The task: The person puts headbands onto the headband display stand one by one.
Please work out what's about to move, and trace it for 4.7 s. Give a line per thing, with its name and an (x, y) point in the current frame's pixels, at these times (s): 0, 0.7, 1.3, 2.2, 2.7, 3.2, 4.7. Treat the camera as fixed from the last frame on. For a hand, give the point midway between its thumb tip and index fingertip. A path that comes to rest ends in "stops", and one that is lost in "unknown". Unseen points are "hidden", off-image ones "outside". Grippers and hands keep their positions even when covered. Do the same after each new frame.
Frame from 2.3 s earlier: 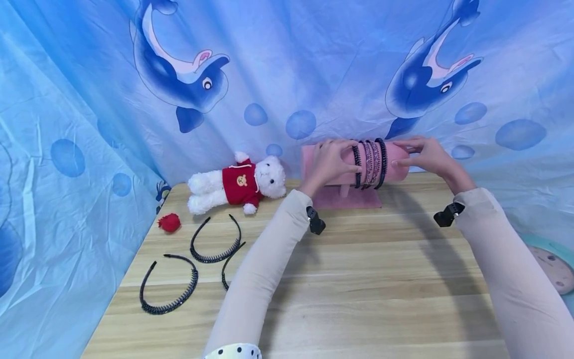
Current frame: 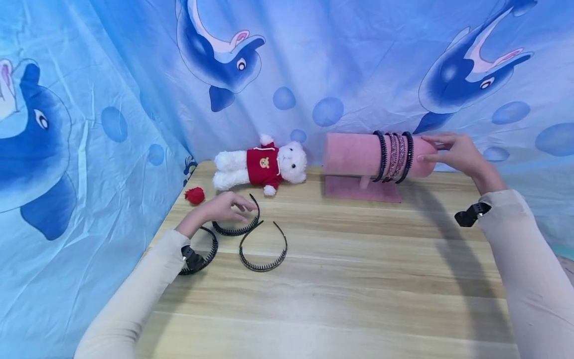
black toothed headband: (236, 231) (235, 228) (237, 226) (245, 203) (244, 191) (254, 180) (310, 147)
left hand: (245, 216) (228, 232) (230, 234) (234, 210) (235, 196) (241, 188) (301, 146)

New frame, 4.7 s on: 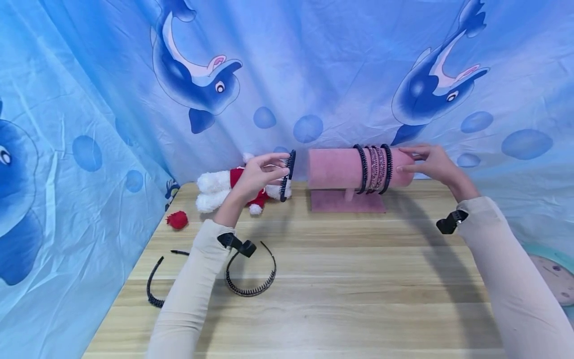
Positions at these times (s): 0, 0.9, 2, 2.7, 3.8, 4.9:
black toothed headband: (289, 170) (309, 166) (312, 169) (314, 167) (321, 167) (338, 168)
left hand: (283, 163) (307, 154) (312, 154) (312, 156) (320, 163) (339, 161)

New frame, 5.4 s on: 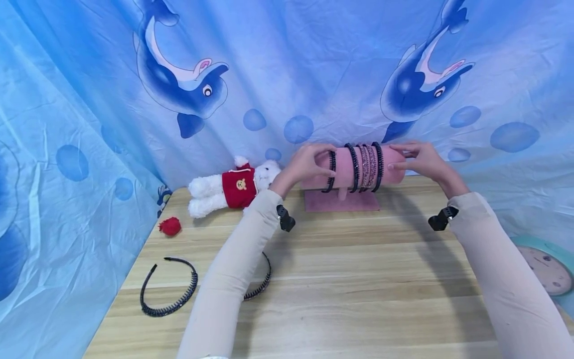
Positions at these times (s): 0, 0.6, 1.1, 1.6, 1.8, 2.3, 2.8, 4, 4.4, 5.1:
black toothed headband: (333, 168) (336, 167) (345, 166) stops
thin black wavy headband: (252, 294) (252, 294) (252, 294) (252, 294) (252, 294) (252, 294) (252, 294) (252, 294) (228, 293) (244, 285)
left hand: (333, 161) (337, 160) (344, 159) (344, 161) (344, 161) (342, 163) (316, 174) (265, 261) (265, 269) (267, 252)

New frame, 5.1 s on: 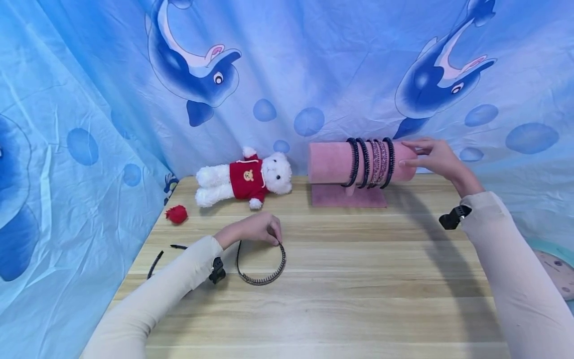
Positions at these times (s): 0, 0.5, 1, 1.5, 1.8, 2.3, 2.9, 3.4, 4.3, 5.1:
thin black wavy headband: (266, 280) (292, 263) (303, 247) (305, 233) (302, 223) (295, 206) (288, 186) (287, 164) (295, 147) (311, 152)
left hand: (273, 246) (265, 234) (267, 230) (268, 225) (266, 219) (262, 210) (256, 197) (260, 179) (283, 161) (303, 162)

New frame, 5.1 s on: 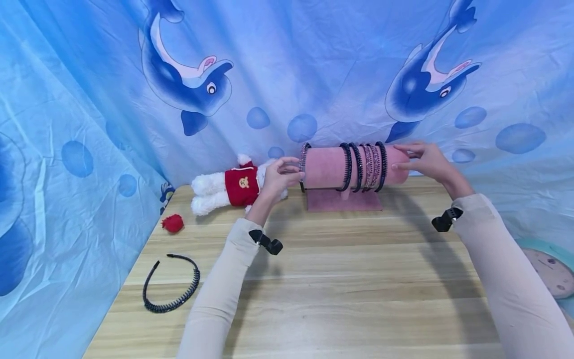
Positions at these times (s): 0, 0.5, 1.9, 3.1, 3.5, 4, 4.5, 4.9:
thin black wavy headband: (304, 158) (306, 162) (309, 165) (314, 166) (322, 166) (330, 167) (336, 167) (336, 167)
left hand: (296, 167) (301, 172) (298, 167) (309, 159) (318, 160) (326, 160) (332, 160) (332, 161)

